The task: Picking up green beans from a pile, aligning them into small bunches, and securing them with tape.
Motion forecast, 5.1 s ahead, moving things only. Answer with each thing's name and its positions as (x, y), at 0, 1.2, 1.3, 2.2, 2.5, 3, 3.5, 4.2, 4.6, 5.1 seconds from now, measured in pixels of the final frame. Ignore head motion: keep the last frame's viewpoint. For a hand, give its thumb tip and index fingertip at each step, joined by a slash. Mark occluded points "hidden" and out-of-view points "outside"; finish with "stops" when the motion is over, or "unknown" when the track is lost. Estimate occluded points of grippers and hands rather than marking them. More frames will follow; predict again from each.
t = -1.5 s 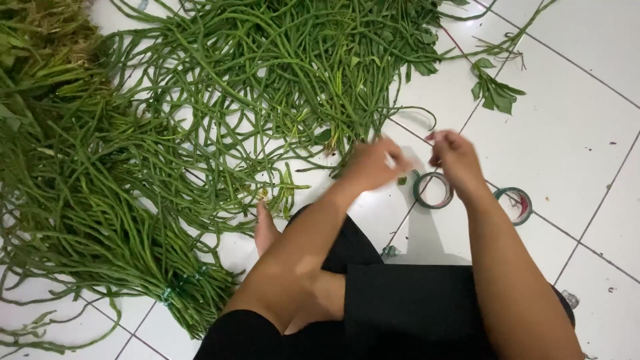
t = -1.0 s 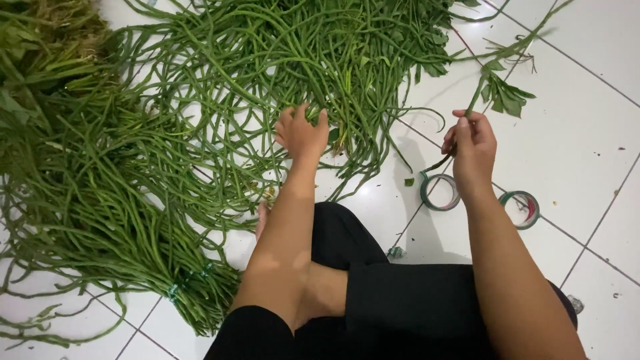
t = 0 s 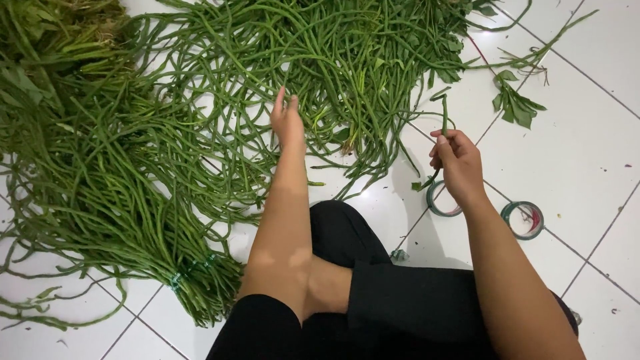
small bunch of long green beans: (444, 133) (450, 154) (452, 153) (382, 148) (361, 150) (432, 145) stops
left hand: (293, 97)/(283, 88) (442, 188)/(438, 149) (444, 200)/(447, 165) (351, 98)/(355, 109) (311, 92)/(311, 93) (384, 126)/(365, 108) (376, 145)/(370, 132) (396, 136)/(387, 125) (397, 146)/(389, 127) (393, 145)/(390, 130)
right hand: (442, 139)/(431, 137) (451, 145)/(439, 146) (459, 145)/(441, 149) (409, 176)/(411, 191) (401, 182)/(403, 197) (428, 151)/(416, 158) (427, 150)/(418, 161) (428, 150)/(418, 163) (427, 150)/(417, 159) (427, 149)/(419, 158)

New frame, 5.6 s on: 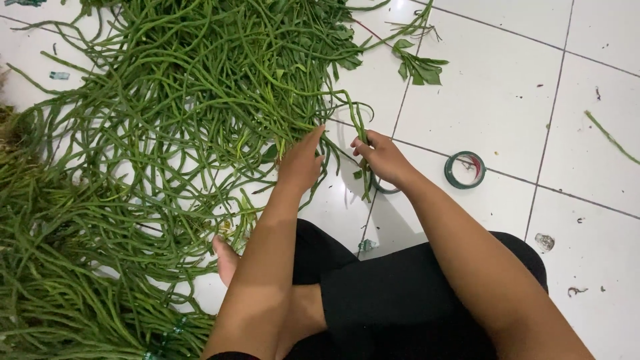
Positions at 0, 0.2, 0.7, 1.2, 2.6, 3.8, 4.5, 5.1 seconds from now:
small bunch of long green beans: (361, 132) (361, 130) (358, 135) (359, 136) (324, 162) (375, 133) (375, 141) (327, 159)
left hand: (321, 156)/(321, 125) (327, 160)/(323, 127) (321, 162)/(327, 130) (339, 155)/(348, 152) (298, 122)/(307, 134) (254, 124)/(254, 120) (385, 196)/(372, 168) (317, 120)/(324, 129)
right hand: (359, 141)/(355, 150) (359, 141)/(354, 149) (356, 143)/(353, 152) (356, 144)/(352, 151) (345, 184)/(355, 192) (364, 137)/(358, 148) (373, 137)/(367, 156) (338, 190)/(353, 196)

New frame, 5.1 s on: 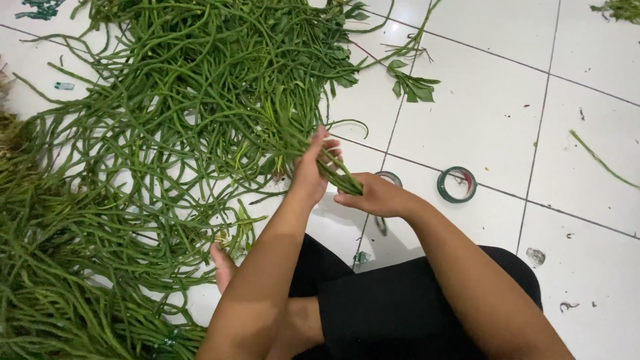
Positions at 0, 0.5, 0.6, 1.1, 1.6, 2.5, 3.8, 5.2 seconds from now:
small bunch of long green beans: (328, 167) (322, 152) (350, 147) (377, 147) (375, 148) (372, 151) (385, 144) (367, 155)
left hand: (319, 128)/(326, 137) (340, 130)/(329, 112) (363, 150)/(343, 110) (313, 151)/(306, 148) (315, 158)/(310, 151) (362, 201)/(361, 191) (368, 187)/(366, 194) (350, 158)/(362, 165)
right hand: (339, 198)/(354, 204) (348, 194)/(351, 199) (354, 180)/(357, 188) (366, 151)/(362, 157) (365, 152)/(359, 161) (363, 155)/(361, 164) (378, 139)/(366, 148) (356, 159)/(360, 175)

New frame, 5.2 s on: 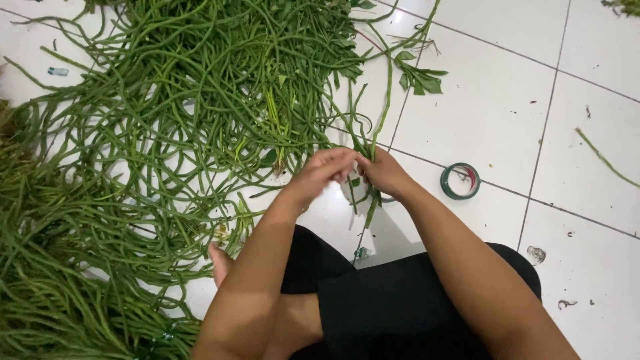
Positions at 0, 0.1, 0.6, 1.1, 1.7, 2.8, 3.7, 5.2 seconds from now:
small bunch of long green beans: (367, 150) (366, 150) (362, 153) (372, 142) (384, 141) (358, 132) (396, 125) (365, 144)
left hand: (351, 153)/(362, 160) (339, 167)/(340, 162) (352, 174)/(347, 156) (352, 155)/(353, 149) (372, 147)/(359, 144) (325, 50)/(331, 63) (398, 161)/(376, 151) (354, 156)/(355, 168)
right hand: (356, 154)/(360, 170) (359, 158)/(358, 172) (355, 163)/(354, 176) (364, 149)/(364, 161) (374, 145)/(372, 155) (371, 168)/(375, 175) (389, 118)/(375, 134) (383, 137)/(372, 157)

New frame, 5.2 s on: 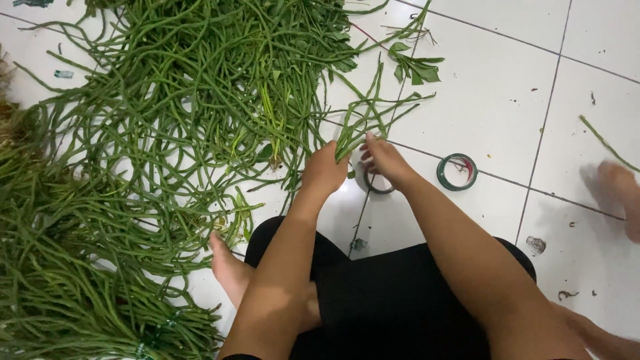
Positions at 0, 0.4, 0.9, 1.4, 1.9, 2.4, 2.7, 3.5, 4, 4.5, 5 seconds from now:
small bunch of long green beans: (350, 138) (354, 137) (363, 137) (364, 136) (364, 132) (368, 135) (367, 137) (364, 141) (363, 142) (346, 130) (347, 125)
left hand: (340, 151)/(340, 162) (347, 156)/(348, 164) (351, 163)/(351, 171) (356, 167)/(354, 168) (354, 166)/(354, 161) (358, 164)/(359, 163) (358, 163)/(357, 170) (357, 166)/(352, 173) (355, 171)/(345, 154) (345, 139)/(339, 156) (347, 138)/(343, 150)
right hand: (369, 131)/(360, 152) (361, 132)/(357, 149) (356, 136)/(356, 143) (350, 138)/(350, 141) (350, 142)/(348, 143) (358, 135)/(354, 140) (365, 129)/(357, 141) (368, 133)/(359, 146) (369, 135)/(360, 143) (357, 184)/(375, 187) (384, 183)/(384, 175)

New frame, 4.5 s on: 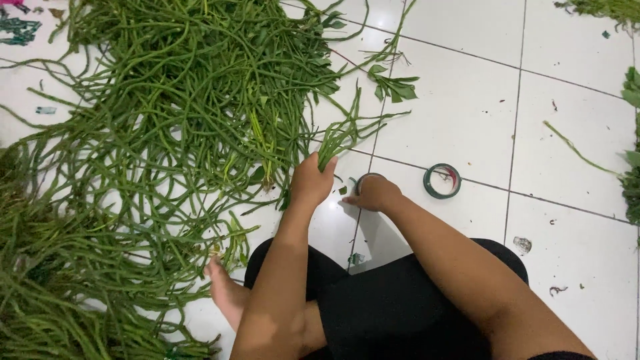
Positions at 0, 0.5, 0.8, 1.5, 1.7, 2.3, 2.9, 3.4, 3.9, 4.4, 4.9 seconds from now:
small bunch of long green beans: (331, 147) (331, 142) (331, 143) (317, 147) (318, 148) (322, 152) (311, 148) (337, 160) (345, 159) (352, 158) (350, 157)
thin roll of green tape: (370, 187) (362, 182) (373, 194) (350, 174) (349, 175) (342, 181) (354, 184) (362, 174) (365, 171) (369, 167) (367, 172)
left hand: (331, 156)/(326, 172) (332, 154)/(330, 166) (326, 152)/(326, 163) (336, 160)/(326, 158) (334, 164)/(326, 156) (332, 163)/(332, 159) (323, 148)/(322, 164) (346, 167)/(349, 170) (349, 169)/(357, 171) (348, 168)/(355, 165) (347, 168)/(355, 160)
right hand: (347, 197)/(365, 200) (372, 195)/(371, 187) (381, 207)/(385, 209) (353, 183)/(351, 178) (353, 184)/(351, 178) (342, 178)/(338, 167) (350, 165)/(347, 164) (348, 161)/(361, 151) (352, 155)/(364, 149) (356, 151)/(367, 143) (358, 158)/(366, 149)

